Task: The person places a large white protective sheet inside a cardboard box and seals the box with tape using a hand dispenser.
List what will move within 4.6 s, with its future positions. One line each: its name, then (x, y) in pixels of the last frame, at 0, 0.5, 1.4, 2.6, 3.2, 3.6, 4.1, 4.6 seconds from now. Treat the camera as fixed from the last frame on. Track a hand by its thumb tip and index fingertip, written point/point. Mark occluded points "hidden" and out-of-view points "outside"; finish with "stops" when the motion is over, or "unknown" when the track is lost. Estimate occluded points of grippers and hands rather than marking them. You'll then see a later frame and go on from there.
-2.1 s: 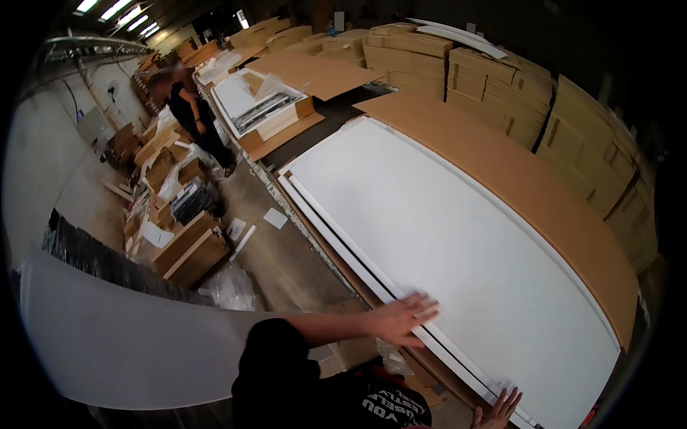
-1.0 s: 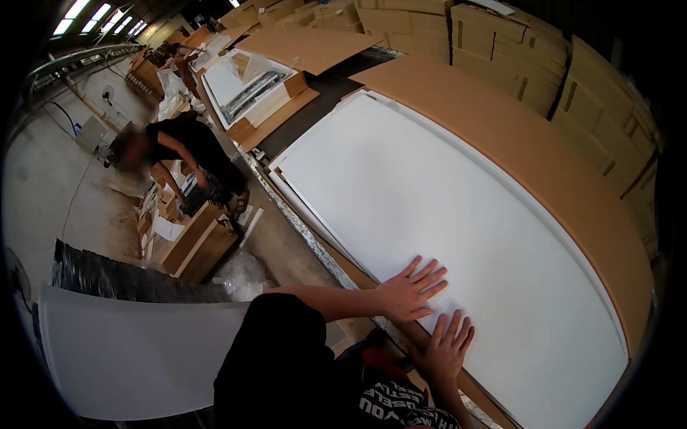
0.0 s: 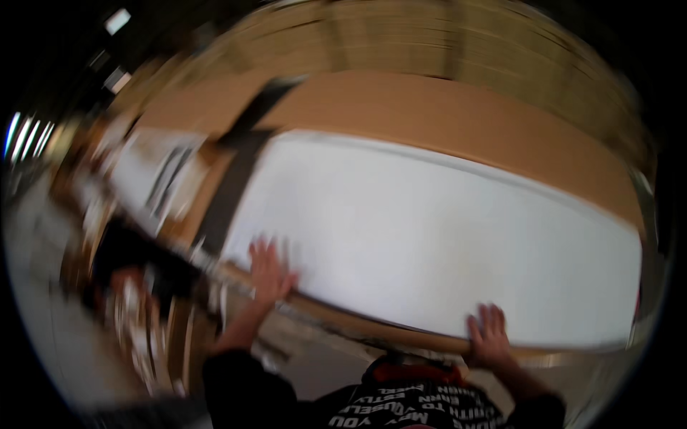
large flat cardboard box: (435, 193) (435, 193) (435, 193) (583, 215) (555, 193) (553, 217) (586, 262) (596, 279)
left hand: (312, 280)/(288, 247) (435, 348)/(457, 307) (531, 356)/(552, 324) (579, 349)/(587, 331) (583, 345)/(591, 324) (583, 336)/(591, 314) (587, 338)/(578, 323) (609, 340)/(628, 310)
right hand: (464, 348)/(472, 316) (540, 342)/(558, 315) (613, 326)/(625, 308) (631, 235)/(637, 221) (640, 203)/(640, 204) (637, 257)/(638, 253) (610, 338)/(624, 322) (616, 326)/(621, 316)

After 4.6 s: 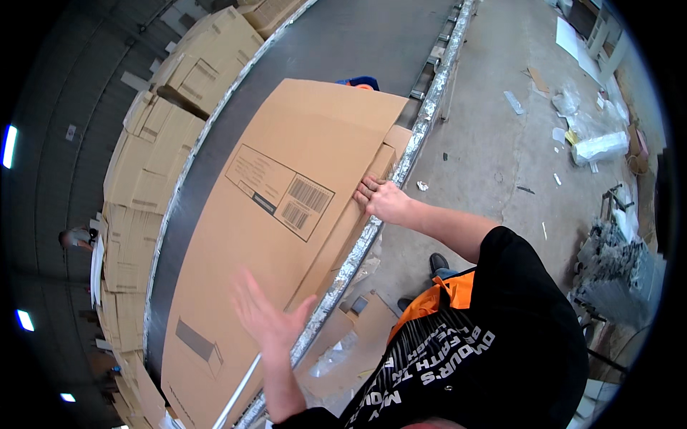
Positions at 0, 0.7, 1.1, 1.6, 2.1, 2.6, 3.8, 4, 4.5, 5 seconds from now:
large flat cardboard box: (274, 247) (289, 218) (304, 200) (311, 183) (287, 208) (285, 246) stops
orange and blue tape dispenser: (361, 84) (361, 84) (361, 84) (361, 84) (361, 84) (438, 77) (410, 173) (369, 112) (324, 100) (303, 149)
left hand: (314, 299)/(270, 269) (324, 289)/(304, 261) (218, 171)/(210, 177) (323, 208)/(297, 170) (369, 225)/(353, 183) (373, 214)/(358, 173) unknown
right hand: (370, 204)/(358, 190) (351, 194)/(350, 179) (359, 186)/(358, 177) (372, 181)/(369, 175) (373, 78)/(369, 68) (444, 84)/(432, 64) (425, 179)/(417, 170) (387, 129)/(364, 109) (327, 97)/(321, 81) (313, 144)/(312, 126)

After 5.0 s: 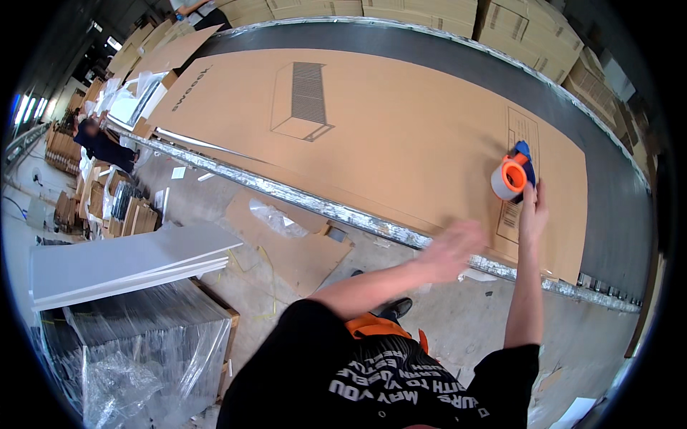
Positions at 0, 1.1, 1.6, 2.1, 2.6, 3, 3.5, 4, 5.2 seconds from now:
orange and blue tape dispenser: (514, 175) (534, 189) (534, 189) (534, 189) (528, 188) (479, 187) (463, 274) (453, 271) (452, 130)
left hand: (464, 258)/(471, 233) (342, 212)/(360, 171) (349, 211)/(380, 178) (371, 215)/(401, 184) (377, 221)/(408, 190) (369, 214)/(403, 178) (374, 217)/(411, 183) (387, 218)/(425, 184) (248, 184)/(232, 167)
right hand: (524, 189)/(536, 182) (386, 222)/(386, 210) (446, 243)/(456, 220) (503, 213)/(512, 216) (533, 199)/(537, 179) (475, 191)/(479, 187) (450, 293)/(467, 277) (450, 292)/(454, 268) (380, 218)/(417, 212)

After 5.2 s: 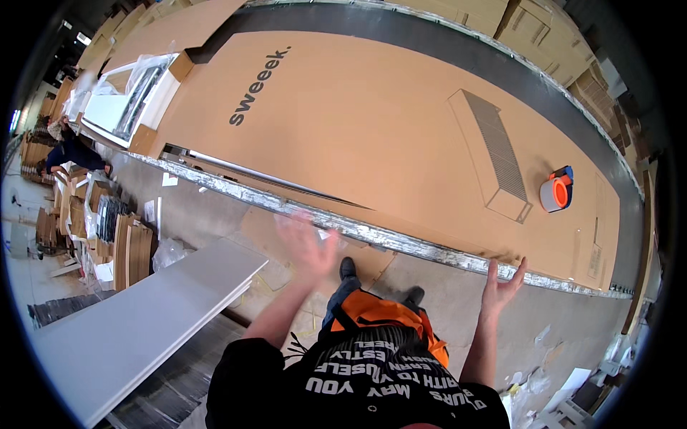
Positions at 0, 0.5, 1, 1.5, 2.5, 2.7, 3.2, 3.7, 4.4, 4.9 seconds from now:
large flat cardboard box: (397, 134) (384, 141) (386, 135) (384, 156) (381, 156) (408, 173) (437, 177) (472, 174) (454, 156) (454, 156)
orange and blue tape dispenser: (557, 189) (557, 189) (557, 189) (557, 189) (557, 189) (557, 189) (557, 189) (557, 189) (557, 189) (566, 206)
left hand: (344, 236)/(320, 216) (315, 199)/(287, 184) (271, 207)/(251, 185) (250, 166)/(248, 159) (258, 189)/(260, 178) (258, 182)/(259, 173) (351, 224)/(364, 183) (353, 217)/(385, 181) (418, 241)/(448, 203) (423, 237)/(458, 203)
right hand: (494, 263)/(525, 257) (413, 239)/(424, 199) (374, 218)/(363, 192) (380, 110)/(388, 101) (332, 143)/(348, 133) (389, 243)/(406, 224) (394, 238)/(397, 230) (488, 254)/(492, 247) (570, 214)/(584, 212) (563, 203)/(565, 197)

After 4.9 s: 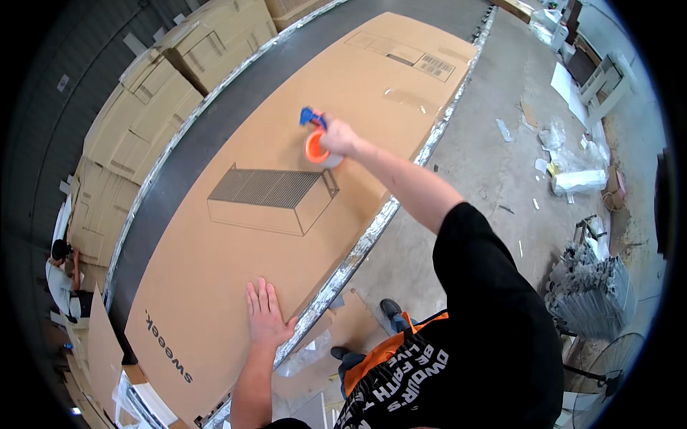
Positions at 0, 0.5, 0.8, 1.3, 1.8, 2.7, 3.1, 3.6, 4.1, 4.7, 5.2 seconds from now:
orange and blue tape dispenser: (319, 138) (336, 211) (389, 237) (363, 272) (360, 309) (308, 316) (314, 335) (239, 370) (262, 394) (283, 388) (321, 391)
left hand: (293, 322)/(266, 287) (294, 315)/(267, 279) (297, 315)/(270, 278) (302, 308)/(273, 273) (270, 350)/(244, 324) (275, 345)/(259, 324) (276, 342)/(255, 320) (237, 387)/(219, 375) (239, 383)/(220, 372) (234, 382)/(215, 371) (286, 385)/(291, 380)
right hand: (316, 140)/(317, 127) (346, 214)/(342, 201) (400, 251)/(393, 235) (375, 289)/(365, 268) (360, 323)/(350, 296) (318, 345)/(319, 331) (317, 350)/(313, 335) (242, 385)/(225, 367) (258, 403)/(256, 392) (298, 404)/(274, 391) (350, 396)/(310, 405)

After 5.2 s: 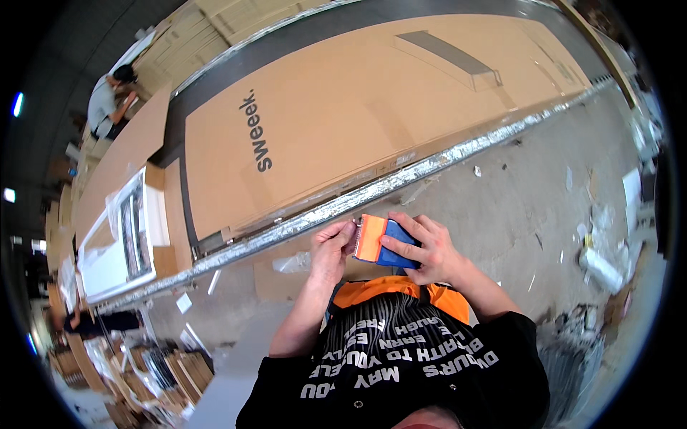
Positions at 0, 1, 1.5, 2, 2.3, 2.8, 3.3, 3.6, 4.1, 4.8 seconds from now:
orange and blue tape dispenser: (385, 241) (367, 169) (363, 172) (469, 141) (498, 131) (502, 129) (506, 105) (430, 130) (416, 132) (401, 153)
white paper strip: hidden hidden hidden (413, 154) (413, 154) (429, 150) (429, 144) (397, 153) (399, 156) (491, 173)
left hand: (348, 224)/(355, 223) (237, 221)/(233, 223) (255, 212)/(242, 196) (251, 213)/(240, 198) (316, 172)/(298, 160) (418, 141)/(384, 150) (410, 145)/(417, 152) (433, 146)/(433, 150) (423, 147)/(421, 146) (433, 148)/(427, 140)
right hand: (409, 261)/(382, 239) (399, 175)/(364, 169) (391, 182)/(361, 174) (488, 153)/(471, 144) (516, 140)/(497, 130) (518, 144)/(501, 128) (520, 125)/(503, 104) (454, 145)/(430, 123) (437, 145)/(415, 126) (424, 163)/(412, 154)

